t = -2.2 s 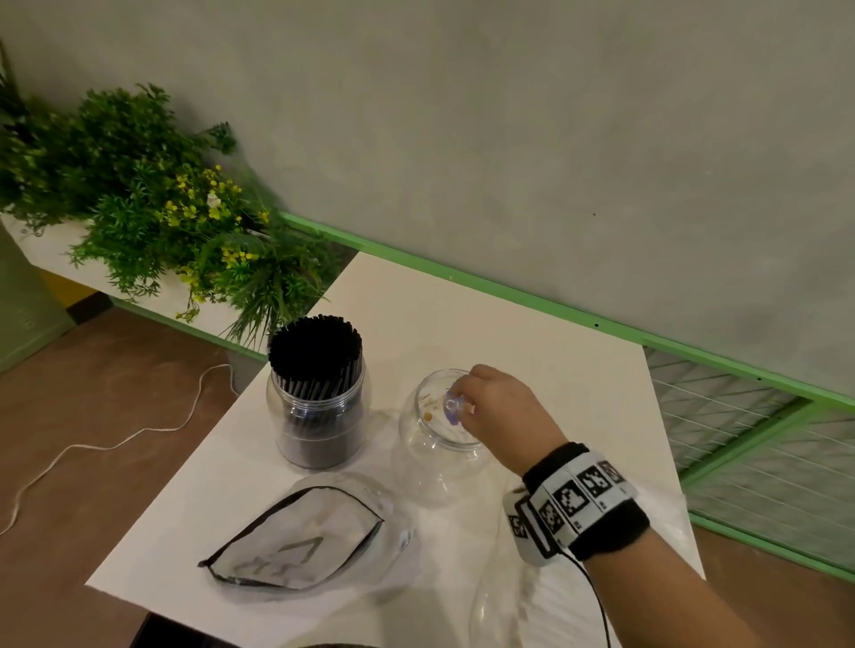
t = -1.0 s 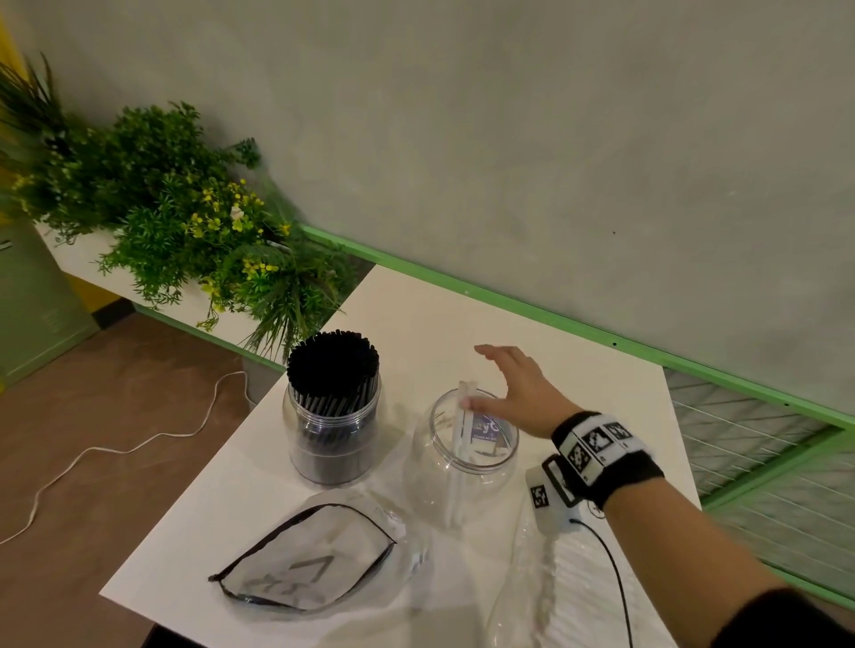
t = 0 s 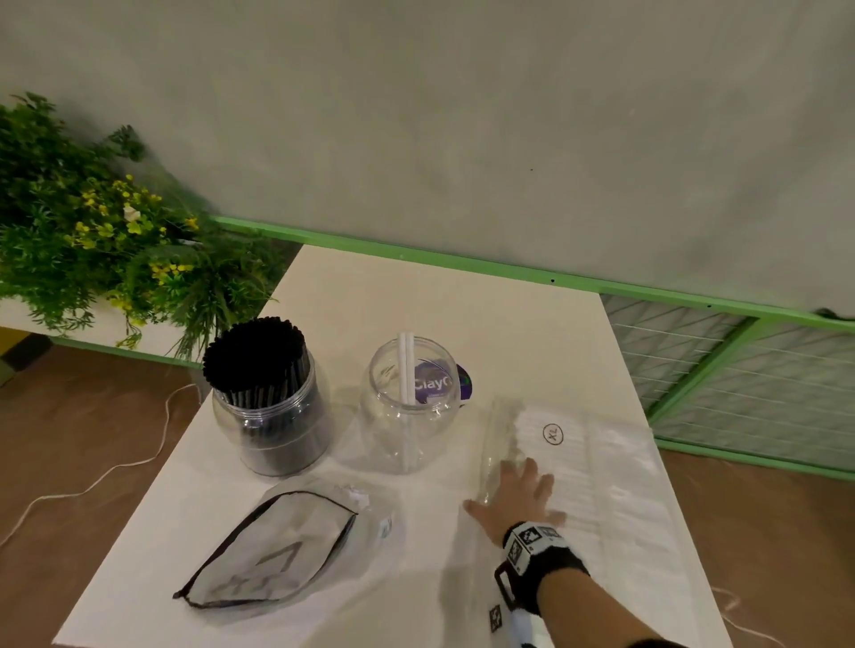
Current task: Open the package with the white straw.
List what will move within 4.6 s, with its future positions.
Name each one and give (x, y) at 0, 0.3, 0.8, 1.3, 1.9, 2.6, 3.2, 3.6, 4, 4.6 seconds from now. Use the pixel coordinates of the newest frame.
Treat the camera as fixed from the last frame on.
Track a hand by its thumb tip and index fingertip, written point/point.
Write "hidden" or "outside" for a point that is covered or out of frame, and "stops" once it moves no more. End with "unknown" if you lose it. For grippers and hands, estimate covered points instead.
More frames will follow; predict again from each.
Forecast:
clear plastic zip bag: hidden hidden hidden hidden (592, 562) (616, 514) (564, 507) (563, 494) (563, 498) (627, 489)
large bundle of white straws: hidden hidden hidden hidden (571, 579) (588, 523) (558, 516) (557, 507) (560, 513) (624, 500)

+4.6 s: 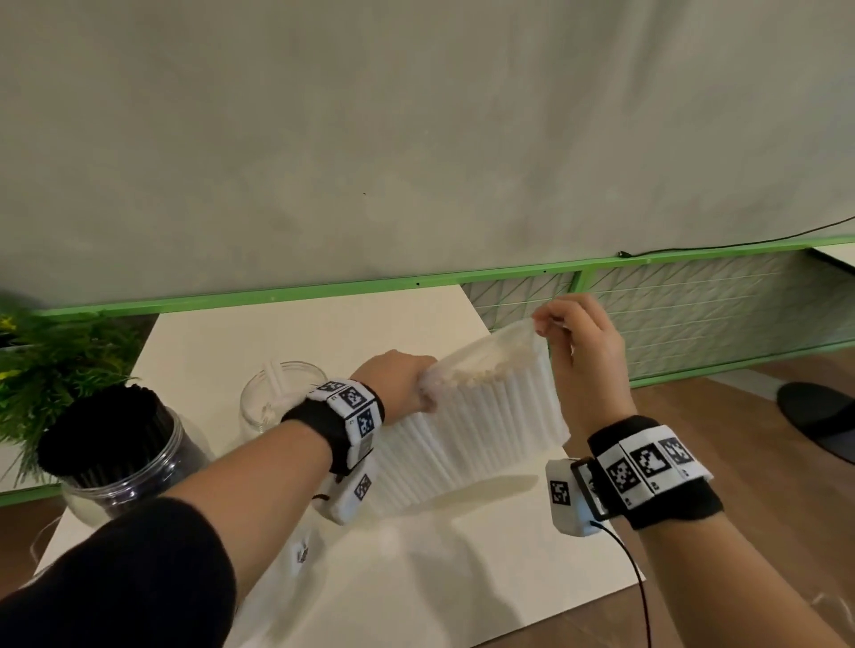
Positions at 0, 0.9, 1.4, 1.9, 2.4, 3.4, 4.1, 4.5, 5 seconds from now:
clear plastic zip bag: (468, 421) (416, 345) (412, 387) (410, 437) (409, 433) (412, 430) (413, 434) (417, 429) (414, 423)
large bundle of white straws: (468, 430) (428, 354) (416, 399) (414, 445) (413, 444) (405, 479) (411, 477) (408, 468) (406, 478)
left hand: (437, 405)/(431, 387) (353, 374)/(348, 348) (349, 393)/(350, 377) (355, 438)/(356, 419) (355, 436)/(355, 414) (319, 382)/(341, 373) (317, 402)/(318, 405) (315, 402)/(318, 399) (328, 393)/(334, 396)
right hand: (553, 318)/(538, 314) (480, 386)/(493, 347) (470, 416)/(477, 381) (463, 450)/(476, 416) (472, 456)/(480, 413) (512, 365)/(490, 365) (495, 365)/(492, 379) (519, 363)/(516, 382) (516, 359)/(538, 332)

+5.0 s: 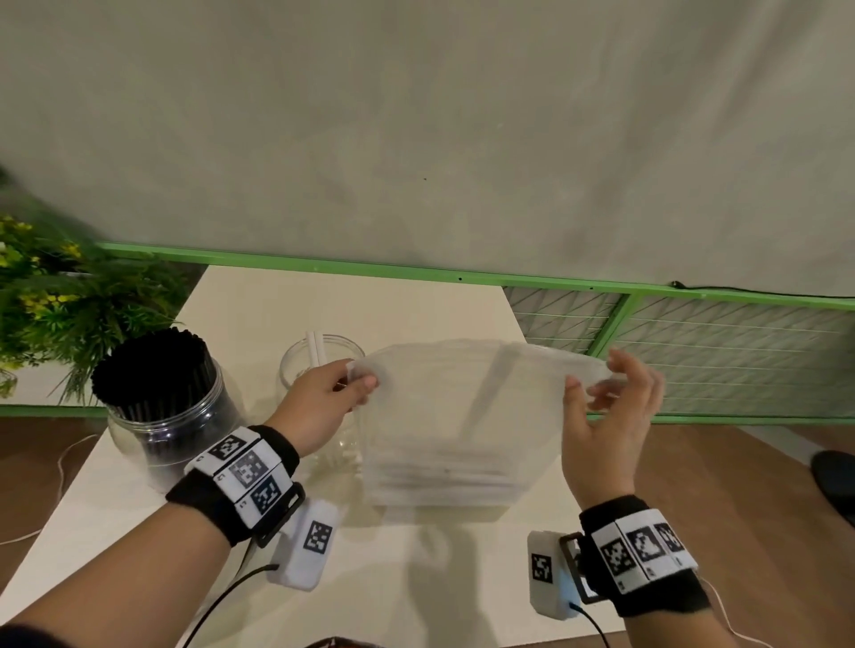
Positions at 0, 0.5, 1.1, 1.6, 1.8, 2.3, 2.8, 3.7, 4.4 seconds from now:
clear plastic zip bag: (454, 421) (417, 460) (496, 385) (270, 376) (223, 382) (255, 446) (237, 448) (231, 466) (238, 448)
large bundle of white straws: (438, 474) (417, 495) (450, 430) (213, 422) (167, 426) (191, 461) (174, 474) (184, 484) (190, 468)
left hand: (371, 374)/(376, 378) (416, 392)/(414, 411) (353, 440)/(329, 372) (223, 455)/(202, 410) (167, 472)/(144, 422) (186, 526)/(166, 504) (111, 433)/(80, 423) (100, 495)/(115, 484) (203, 455)/(188, 399)
right hand: (572, 377)/(602, 353) (443, 485)/(452, 447) (496, 409)/(492, 403) (255, 478)/(247, 430) (215, 482)/(217, 454) (245, 503)/(251, 497) (239, 505)/(255, 501) (256, 507)/(262, 505) (315, 419)/(317, 351)

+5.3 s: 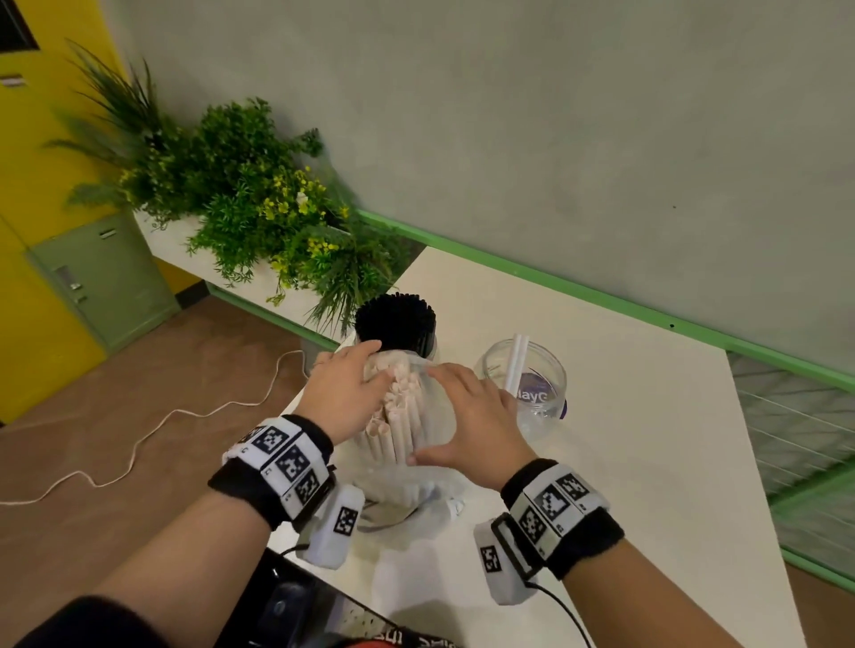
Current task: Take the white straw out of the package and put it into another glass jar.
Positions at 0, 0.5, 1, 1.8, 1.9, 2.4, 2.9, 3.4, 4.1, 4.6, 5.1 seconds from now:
clear plastic zip bag: (414, 434) (413, 443) (399, 454) (395, 479) (395, 483) (410, 485) (423, 499) (427, 504) (426, 504) (424, 509) (435, 515)
large bundle of white straws: (394, 417) (391, 435) (388, 432) (398, 424) (402, 425) (405, 443) (411, 449) (415, 454) (420, 448) (416, 449) (413, 459)
left hand: (390, 367)/(380, 341) (402, 367)/(392, 392) (358, 397)/(373, 383) (341, 423)/(357, 413) (345, 370)/(352, 354) (437, 416)/(432, 416) (439, 410)/(438, 413) (443, 414)/(442, 413) (454, 406)/(454, 406) (450, 406)/(452, 407) (445, 407)/(448, 407)
right hand: (402, 460)/(424, 368) (395, 473)/(423, 374) (406, 475)/(432, 384) (418, 462)/(437, 412) (420, 462)/(440, 414) (439, 491)/(435, 457) (456, 522)/(477, 524) (439, 522)/(456, 422) (419, 541)/(460, 442) (433, 509)/(436, 471) (463, 562)/(445, 537)

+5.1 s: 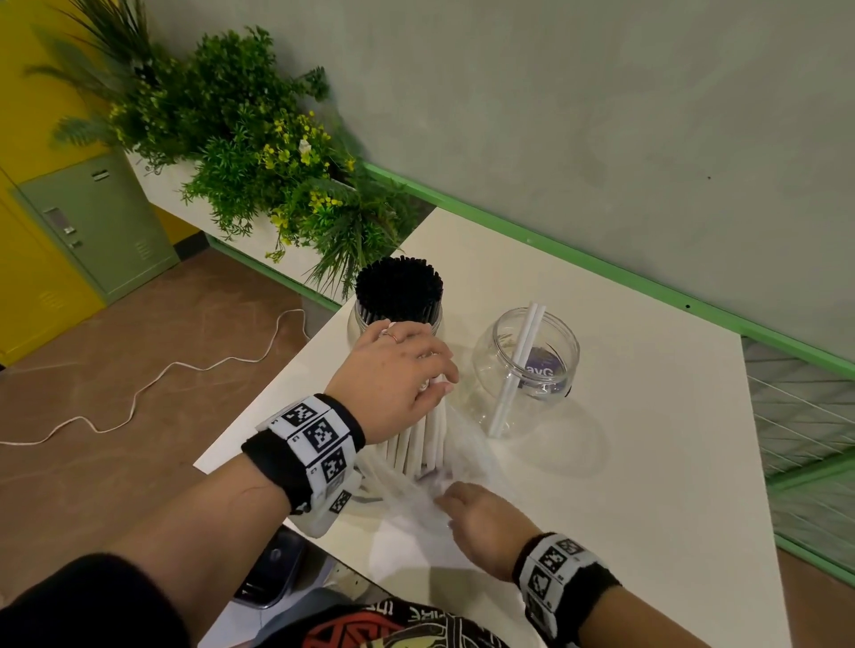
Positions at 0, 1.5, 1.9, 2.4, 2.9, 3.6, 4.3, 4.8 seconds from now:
large bundle of white straws: (412, 434) (415, 402) (418, 409) (419, 415) (414, 419) (399, 425) (406, 419) (407, 425)
handful of white straws: hidden hidden hidden hidden hidden (456, 424) (518, 379) (596, 281)
left hand: (448, 383)/(450, 383) (418, 388)/(412, 322) (431, 404)/(420, 345) (434, 398)/(434, 363) (432, 381)/(432, 368) (442, 379)/(441, 370) (446, 374)/(445, 363) (448, 378)/(449, 366)
right hand: (456, 534)/(439, 509) (415, 415)/(435, 364) (411, 420)/(431, 375) (425, 414)/(431, 374) (436, 398)/(441, 377) (456, 374)/(450, 362) (553, 305)/(567, 293) (652, 233)/(679, 210)

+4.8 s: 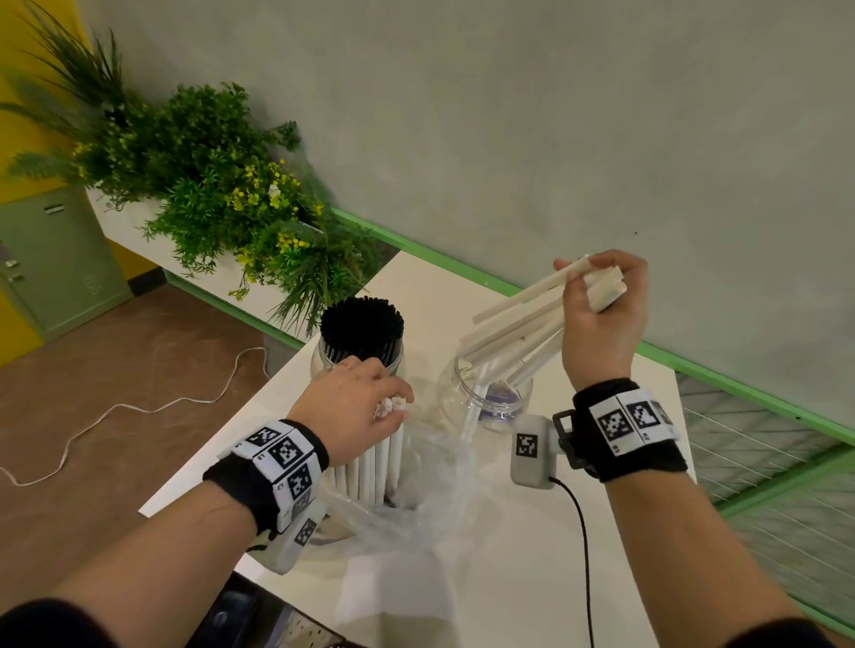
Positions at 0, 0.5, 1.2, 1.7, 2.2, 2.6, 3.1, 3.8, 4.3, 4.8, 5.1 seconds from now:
large bundle of white straws: (367, 457) (367, 455) (369, 458) (371, 456) (370, 456) (372, 454) (370, 451) (368, 453) (369, 454) (364, 436) (372, 441)
handful of white straws: (534, 321) (504, 340) (508, 326) (519, 345) (488, 385) (478, 398) (486, 379) (491, 392) (495, 389) stops
left hand: (407, 410)/(408, 399) (403, 409)/(406, 400) (405, 409)/(409, 402) (406, 411)/(410, 401) (411, 409)/(415, 401) (410, 411)/(413, 399) (408, 408)/(414, 397) (406, 407)/(413, 400) (407, 410)/(414, 398) (375, 432)/(371, 381) (370, 428)/(368, 394)
right hand: (578, 280)/(595, 263) (521, 292)/(518, 276) (520, 272)/(518, 257) (541, 309)/(550, 298) (503, 348)/(514, 321) (482, 353)/(478, 334) (488, 333)/(498, 326) (503, 343)/(503, 343) (498, 341)/(508, 331) (366, 463)/(380, 381) (375, 440)/(382, 411)

